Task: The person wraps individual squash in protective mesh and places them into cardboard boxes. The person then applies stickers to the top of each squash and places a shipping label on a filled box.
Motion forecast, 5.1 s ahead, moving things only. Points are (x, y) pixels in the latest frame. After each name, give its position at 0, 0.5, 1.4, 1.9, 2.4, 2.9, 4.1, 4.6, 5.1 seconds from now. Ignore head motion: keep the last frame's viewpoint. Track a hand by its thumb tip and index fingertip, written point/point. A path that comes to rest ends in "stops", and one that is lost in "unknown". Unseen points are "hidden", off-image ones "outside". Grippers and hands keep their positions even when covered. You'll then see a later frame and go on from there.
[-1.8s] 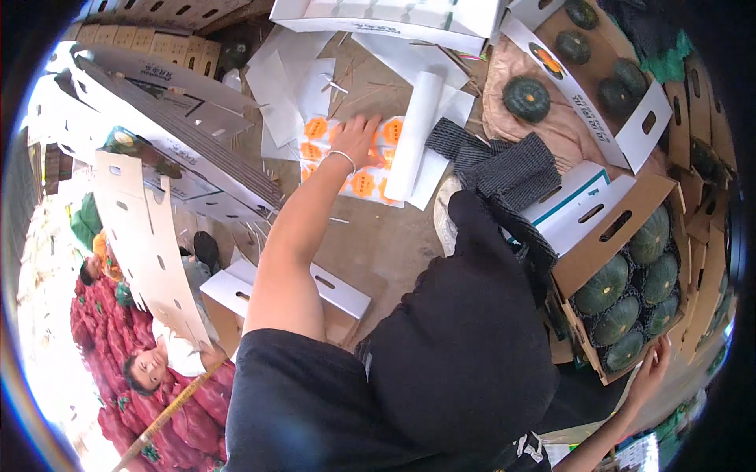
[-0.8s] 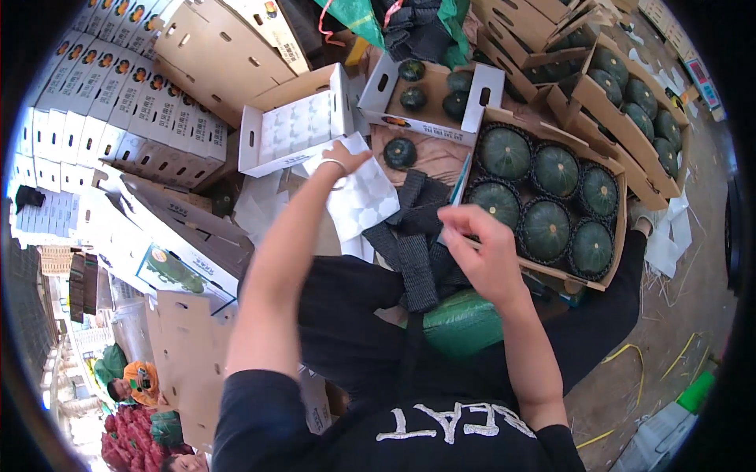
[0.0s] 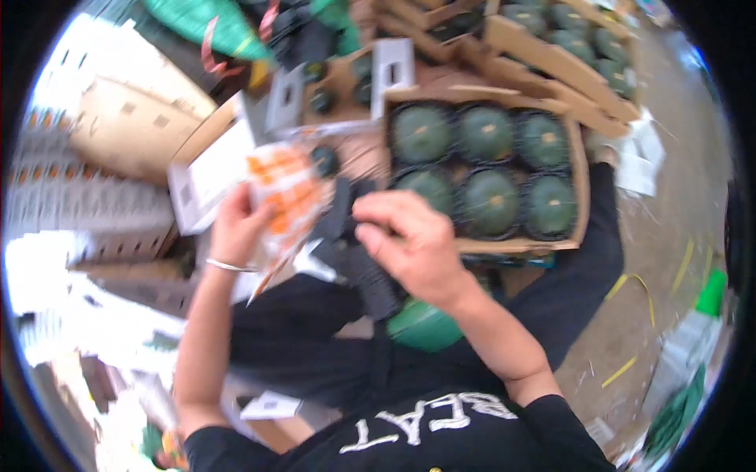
sheet of orange stickers: (285, 203) (353, 322) (308, 263) (365, 286) (311, 243) (306, 240) (375, 296) (333, 258) (370, 256)
orange star-shaped sticker: hidden (374, 234) (410, 182) (412, 200) stops
orange star-shaped sticker: hidden hidden hidden hidden (452, 119) (402, 124) (411, 128) stops
orange star-shaped sticker: hidden hidden hidden hidden hidden hidden (514, 211) (489, 193) (487, 198)
left hand: (271, 207)/(270, 194) (315, 328)/(308, 290) (271, 265)/(287, 272) (340, 285)/(336, 271) (295, 266)/(287, 245) (299, 267)/(290, 248) (316, 317)/(314, 286) (306, 288)/(305, 278) (379, 268)/(387, 283)
right hand: (365, 234)/(366, 218) (405, 233)/(402, 230) (401, 257)/(405, 232) (341, 258)/(335, 252) (471, 127)/(474, 130) (406, 161)/(407, 134) (523, 215)/(524, 214) (482, 213)/(495, 183) (415, 315)/(411, 281)

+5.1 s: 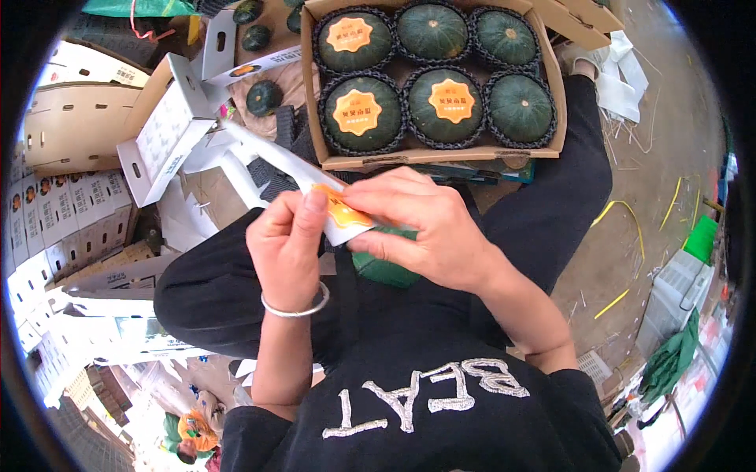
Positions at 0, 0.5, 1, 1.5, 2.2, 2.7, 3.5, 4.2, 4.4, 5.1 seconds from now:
sheet of orange stickers: (301, 179) (288, 172) (348, 198) (331, 172) (290, 197) (372, 203) (347, 185) (322, 125) (245, 137) (226, 187)
orange star-shaped sticker: (341, 209) (343, 199) (425, 14) (433, 27) stops
orange star-shaped sticker: hidden hidden hidden hidden (367, 194) (538, 39) (507, 39) stops
orange star-shaped sticker: hidden hidden hidden hidden hidden hidden hidden (497, 104) (539, 128) (517, 106)
left hand: (314, 192)/(327, 211) (358, 225)/(351, 217) (311, 220)/(300, 227) (285, 194)/(291, 179) (367, 219)/(355, 192) (352, 219)/(330, 180) (324, 203)/(304, 166) (263, 222)/(255, 181) (193, 231)/(193, 207) (185, 218)/(186, 190)
right hand: (366, 247)/(356, 205) (381, 221)/(365, 198) (438, 32)/(442, 24) (393, 92)/(402, 42) (395, 221)/(387, 198) (546, 49)/(547, 52) (421, 122)/(423, 97) (509, 99)/(506, 105) (552, 123)/(550, 128) (503, 141)/(512, 131)

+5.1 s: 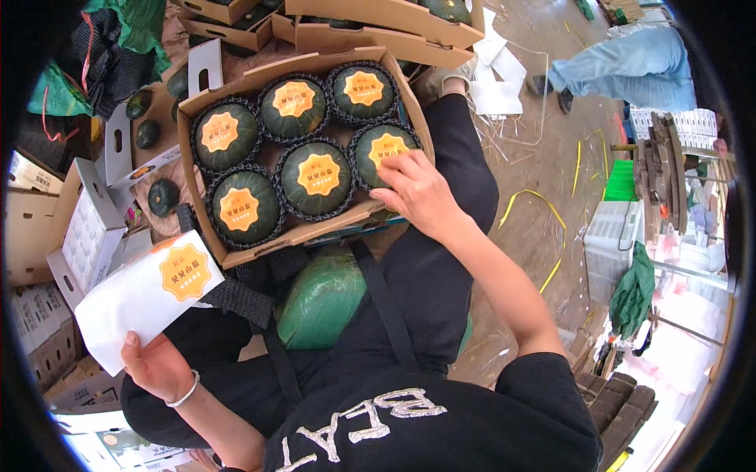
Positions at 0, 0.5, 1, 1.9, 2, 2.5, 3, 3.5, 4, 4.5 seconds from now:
sheet of orange stickers: (148, 297) (120, 195) (152, 147) (81, 174) stops
white shipping label strip: hidden hidden hidden outside outside (284, 89) (307, 77) (312, 75) (314, 71) (281, 45)
left hand: (123, 337)/(115, 308) (111, 192)/(125, 186) (130, 174)/(125, 165) outside (93, 31)/outside (144, 50)/(179, 26) (246, 141)/(266, 118) (249, 115)/(252, 118) (246, 111)/(247, 117) (183, 62)/(197, 72)
right hand: (383, 189)/(390, 177) (348, 183)/(355, 144) (653, 76)/(635, 64) (452, 5)/outside (426, 29)/(396, 6) (330, 101)/(317, 98) (356, 79)/(344, 83) (365, 73)/(356, 79) (365, 73)/(356, 80) (355, 72)/(334, 86)

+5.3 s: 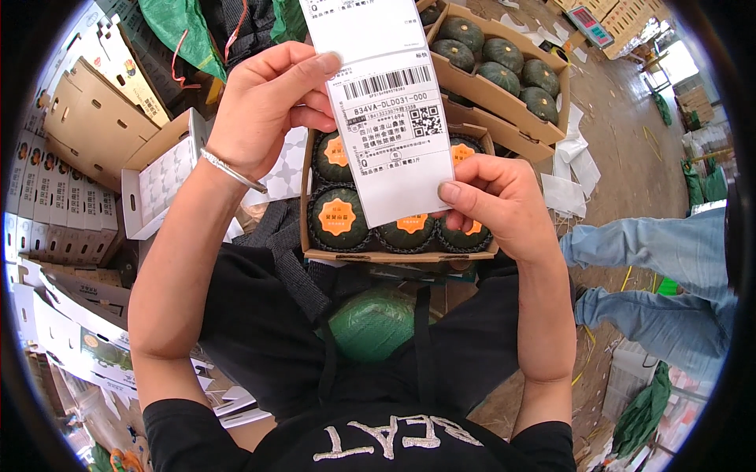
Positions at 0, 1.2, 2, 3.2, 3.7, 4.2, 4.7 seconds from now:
white shipping label strip: (378, 77) (370, 69) (371, 70) (371, 52) (373, 54) (375, 57) (358, 51)
right hand: (446, 186)/(443, 194) (446, 194)/(445, 201) (449, 195)/(447, 205) (447, 203)/(446, 208) (446, 204)/(445, 210) (445, 210)/(443, 213) (454, 186)/(449, 194)

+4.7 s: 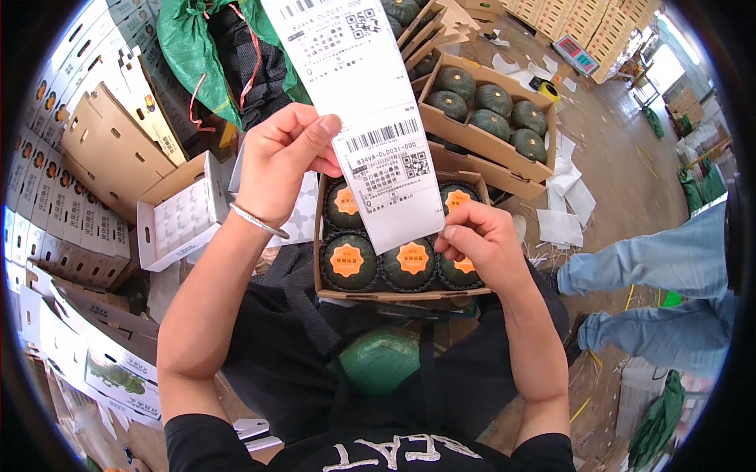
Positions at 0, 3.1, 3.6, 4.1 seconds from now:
white shipping label strip: (366, 116) (345, 93) (331, 86) (340, 92)
left hand: (333, 120)/(336, 133) (317, 104)/(317, 115) (301, 98)/(306, 108) (312, 95)/(315, 107)

